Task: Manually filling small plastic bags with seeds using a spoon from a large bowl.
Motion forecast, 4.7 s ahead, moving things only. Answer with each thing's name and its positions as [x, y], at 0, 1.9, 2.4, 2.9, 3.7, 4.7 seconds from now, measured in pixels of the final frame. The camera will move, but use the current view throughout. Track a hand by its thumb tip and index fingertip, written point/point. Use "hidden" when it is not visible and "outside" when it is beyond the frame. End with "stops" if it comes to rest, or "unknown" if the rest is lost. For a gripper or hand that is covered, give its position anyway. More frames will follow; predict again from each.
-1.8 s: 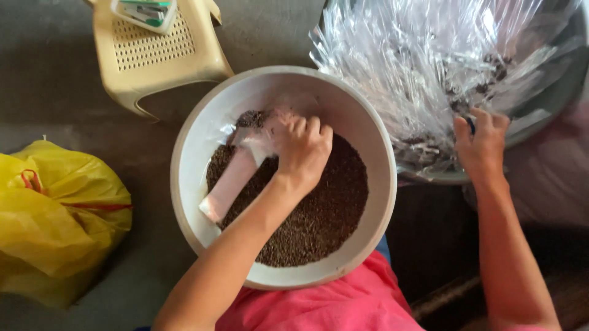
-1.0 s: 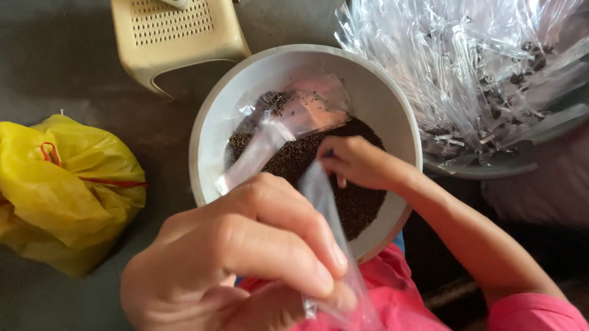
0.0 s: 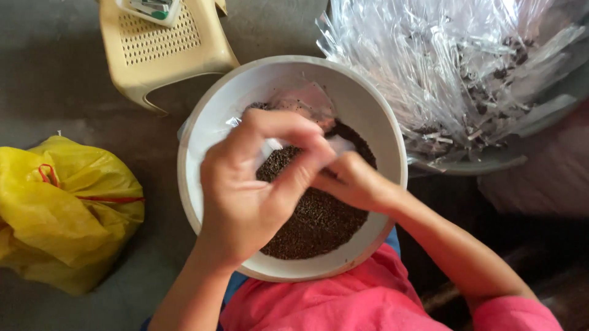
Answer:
narrow clear plastic bag: hidden [311, 87] [311, 87] [288, 148] [264, 204] [338, 142]
left hand: [327, 157]/[313, 132] [559, 172]/[545, 165] [298, 142]/[301, 133] [294, 168]/[290, 167] [235, 244]/[229, 222] [324, 155]/[326, 134]

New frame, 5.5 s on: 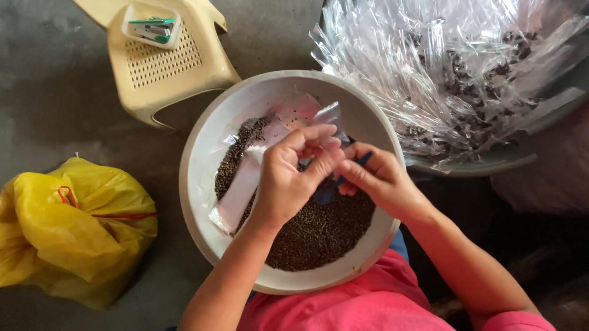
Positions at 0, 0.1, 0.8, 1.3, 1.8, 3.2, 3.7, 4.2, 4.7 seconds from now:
small blue spoon: [344, 177] [341, 181] [330, 163] [363, 169] hidden [347, 182] [369, 195] hidden hidden
narrow clear plastic bag: [328, 129] [324, 156] [290, 220] [304, 189] [352, 173] [349, 176] [297, 136] hidden hidden
left hand: [347, 158]/[335, 129] [337, 143]/[334, 131] [345, 223]/[301, 200] [350, 207]/[330, 180] [370, 194]/[348, 150] [319, 172]/[317, 169] [222, 94]/[228, 102] [324, 140]/[331, 134] [331, 261]/[314, 260]
right hand: [342, 166]/[338, 171] [339, 171]/[332, 173] [331, 170]/[330, 174] [369, 165]/[368, 168] [338, 180]/[339, 164] [335, 190]/[333, 200] [352, 188]/[352, 186] [487, 106]/[481, 103] [313, 182]/[299, 183]

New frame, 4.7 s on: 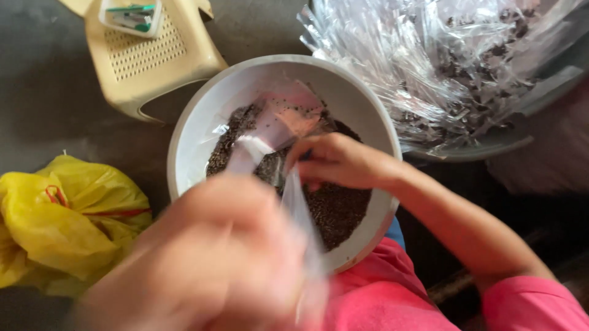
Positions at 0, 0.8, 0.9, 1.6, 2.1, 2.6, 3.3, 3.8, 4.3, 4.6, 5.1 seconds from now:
small blue spoon: hidden hidden hidden [335, 226] [342, 131] [355, 177] [464, 105] [337, 166] [315, 172] [365, 145] hidden
narrow clear plastic bag: [300, 216] [288, 170] [297, 155] [309, 187] [328, 125] [313, 177] hidden hidden hidden hidden hidden
narrow clear plastic bag: hidden hidden hidden hidden hidden hidden hidden [328, 135] [287, 243] [292, 180] [305, 162]
left hand: [323, 254]/[305, 255] [336, 166]/[317, 145] [327, 163]/[299, 136] [293, 132]/[299, 127] [316, 166]/[329, 153] [322, 171]/[317, 167] [321, 109]/[313, 104] [327, 145]/[331, 136] [277, 256]/[261, 251] [342, 218]/[324, 206] [329, 170]/[291, 153]
right hand: [306, 172]/[292, 173] [356, 147]/[350, 141] [316, 184]/[311, 172] [335, 207]/[313, 211] [331, 136]/[334, 138] [342, 177]/[339, 185] [446, 98]/[446, 100] [364, 139]/[344, 125] [316, 173]/[316, 179] [359, 135]/[353, 151] [317, 180]/[312, 165]

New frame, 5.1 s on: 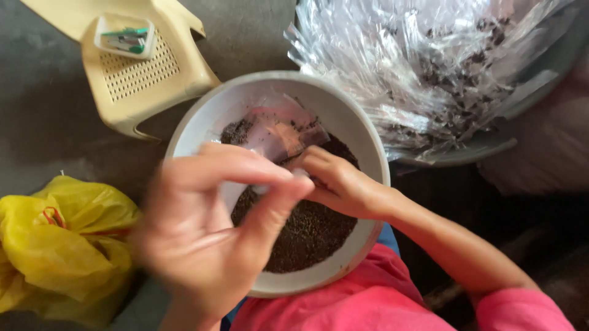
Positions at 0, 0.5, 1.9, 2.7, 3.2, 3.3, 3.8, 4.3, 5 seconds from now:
small blue spoon: hidden hidden [331, 172] [410, 132] [305, 179] [305, 181] [356, 152] hidden hidden
narrow clear plastic bag: [285, 177] [283, 178] [308, 182] hidden hidden hidden hidden hidden hidden
narrow clear plastic bag: hidden hidden hidden hidden [283, 234] [253, 243] [283, 211] [300, 187] [273, 184]
narrow clear plastic bag: hidden hidden hidden hidden hidden hidden [315, 151] [312, 159] [305, 172]
left hand: [303, 184]/[262, 172] [259, 147]/[264, 140] [293, 167]/[295, 166] [307, 148]/[308, 141] [291, 270]/[236, 256] [291, 265]/[232, 248] [322, 214]/[299, 193] [305, 197]/[282, 189] [246, 167]/[249, 159]
right hand: [302, 192]/[296, 177] [325, 207]/[317, 210] [311, 171]/[310, 166] [423, 109]/[403, 116] [303, 188]/[304, 192] [304, 190]/[305, 196] [357, 166]/[344, 168] [298, 196]/[291, 188] [348, 204]/[334, 206]

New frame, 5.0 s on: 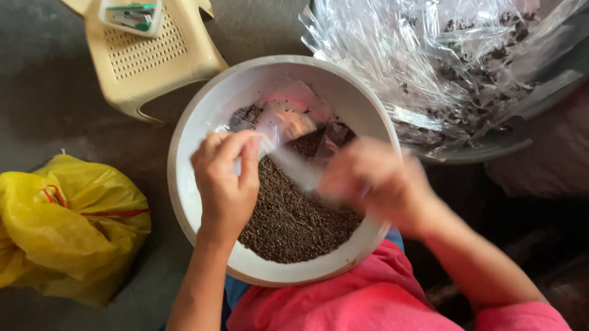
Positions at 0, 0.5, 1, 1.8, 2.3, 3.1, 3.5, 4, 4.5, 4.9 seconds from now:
small blue spoon: hidden hidden [341, 189] [481, 89] [381, 136] [347, 145] [331, 140] [361, 141] [394, 133] [425, 126]
narrow clear plastic bag: [290, 165] [311, 163] [300, 199] hidden hidden hidden hidden hidden hidden hidden
narrow clear plastic bag: [331, 143] [331, 143] [331, 143] [331, 143] [340, 129] [288, 188] [301, 239] [306, 204] [298, 170] [333, 134]
left hand: [261, 147]/[266, 139] [300, 179]/[314, 183] [295, 187]/[294, 182] [325, 125]/[316, 124] [342, 138]/[342, 129] [311, 199]/[291, 189] [321, 257]/[292, 251] [333, 212]/[320, 199] [309, 177]/[265, 159] [307, 142]/[307, 142]
right hand: [367, 191]/[354, 191] [309, 154]/[315, 156] [318, 188]/[312, 202] [466, 94]/[464, 84] [394, 119]/[381, 112] [334, 152]/[318, 131] [327, 153]/[318, 153] [361, 122]/[351, 142] [309, 187]/[307, 172] [382, 134]/[387, 143]

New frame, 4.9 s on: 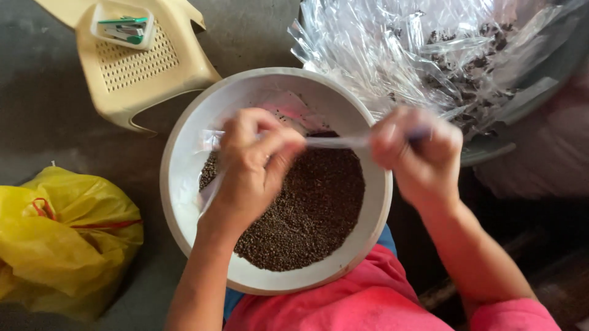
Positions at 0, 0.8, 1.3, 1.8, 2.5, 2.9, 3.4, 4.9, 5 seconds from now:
small blue spoon: [416, 134] [375, 170] [356, 188] [373, 166] [376, 192] [365, 176] [351, 153] hidden hidden
narrow clear plastic bag: [327, 143] [350, 148] [320, 198] [334, 160] [299, 121] hidden hidden hidden hidden
narrow clear plastic bag: hidden hidden hidden hidden hidden hidden [306, 119] [307, 169] [333, 156]
left hand: [302, 149]/[302, 150] [333, 168]/[347, 168] [317, 179]/[319, 175] [331, 165]/[315, 150] [250, 68]/[253, 76] [317, 115]/[320, 120] [313, 118]/[310, 107] [344, 187]/[315, 145] [354, 195]/[332, 142]
right hand: [375, 142]/[379, 151] [355, 142]/[352, 145] [339, 183]/[339, 195] [346, 167]/[344, 163] [361, 184]/[360, 182] [449, 108]/[455, 97] [365, 142]/[354, 116] [317, 180]/[307, 154] [344, 149]/[339, 148]

